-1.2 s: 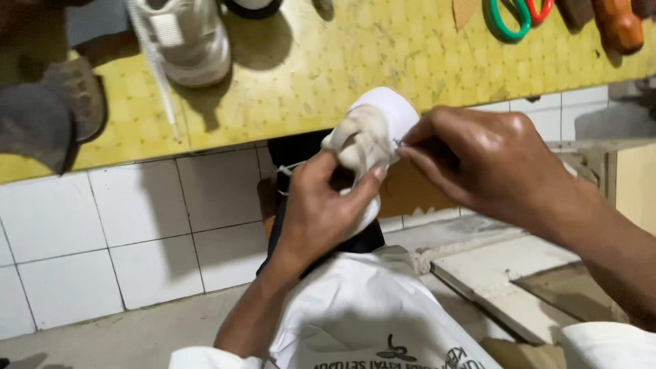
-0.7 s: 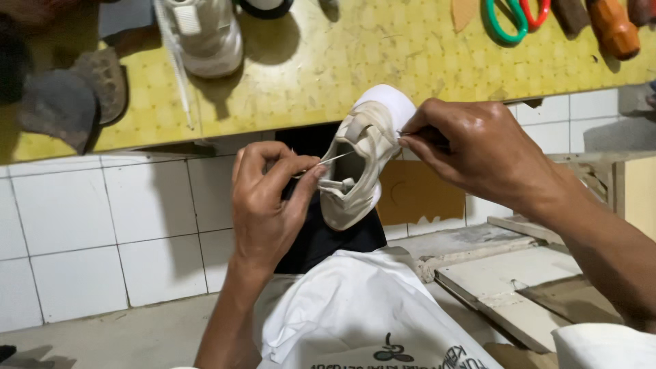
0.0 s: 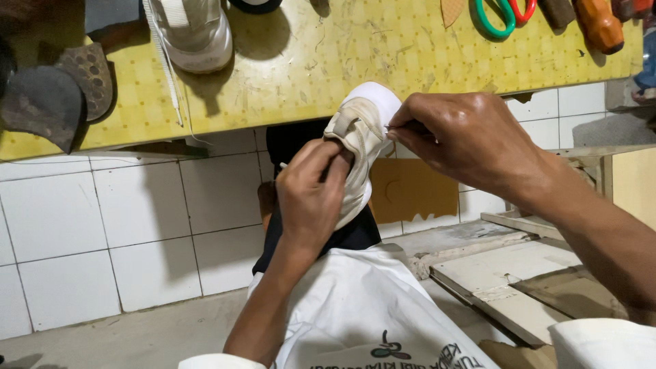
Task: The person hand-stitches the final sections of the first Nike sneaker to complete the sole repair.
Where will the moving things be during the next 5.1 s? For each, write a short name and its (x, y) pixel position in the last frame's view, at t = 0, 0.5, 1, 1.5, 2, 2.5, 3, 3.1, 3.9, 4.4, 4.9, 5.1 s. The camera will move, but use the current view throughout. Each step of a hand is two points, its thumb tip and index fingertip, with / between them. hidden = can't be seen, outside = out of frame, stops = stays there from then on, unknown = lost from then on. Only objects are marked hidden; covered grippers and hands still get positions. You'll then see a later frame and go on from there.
white and beige Nike sneaker: (359, 146) (359, 144) (360, 143) (359, 140) (358, 140) (360, 141) (352, 150) (355, 146) (362, 126) (372, 123) (369, 134) (338, 149)
dark-handled stitching awl: (412, 129) hidden hidden hidden hidden (425, 126) (430, 124) (432, 124) (441, 121) (483, 161) (465, 156) (450, 161)
white stitching thread: hidden hidden hidden hidden hidden hidden (346, 159) (331, 155) (416, 118) (413, 132) (417, 144) (411, 154)
left hand: (343, 150)/(346, 153) (355, 148)/(363, 159) (360, 142)/(357, 143) (359, 154)/(353, 165) (351, 159)/(344, 168) (351, 156)/(346, 167) (314, 157)/(317, 171) (343, 152)/(337, 157) (379, 129)/(352, 124) (387, 134)/(361, 138) (398, 146)/(376, 165) (380, 160)/(362, 181)
right hand: (394, 135)/(405, 125) (400, 136)/(414, 127) (396, 137)/(413, 129) (397, 143)/(408, 131) (397, 141)/(410, 129) (389, 137)/(416, 111) (390, 141)/(416, 127) (389, 140)/(414, 128) (435, 120)/(423, 126) (458, 154)/(467, 150) (428, 148)/(431, 160) (422, 148)/(437, 170)

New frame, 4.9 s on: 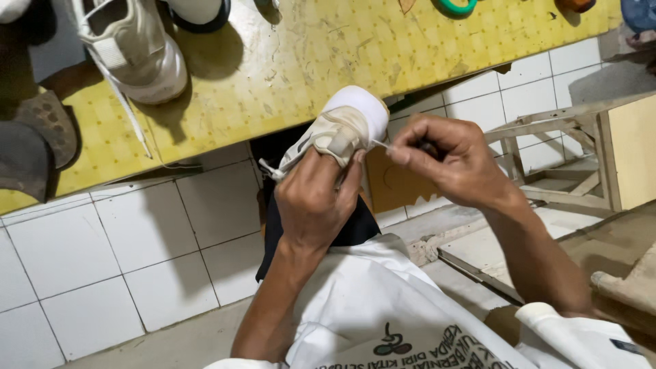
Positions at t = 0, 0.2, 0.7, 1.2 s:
white and beige Nike sneaker: (330, 141) (299, 163) (269, 177) (319, 168)
dark-handled stitching awl: (428, 150) (415, 156) (371, 158) (504, 130)
white stitching thread: (379, 145) (375, 156) (343, 156) (412, 127)
left hand: (361, 149)/(342, 171) (344, 166)/(330, 190) (310, 169)/(310, 200) (315, 152)/(307, 136)
right hand: (391, 146)/(396, 159) (384, 148)/(405, 167) (340, 157)/(337, 152) (487, 121)/(488, 122)

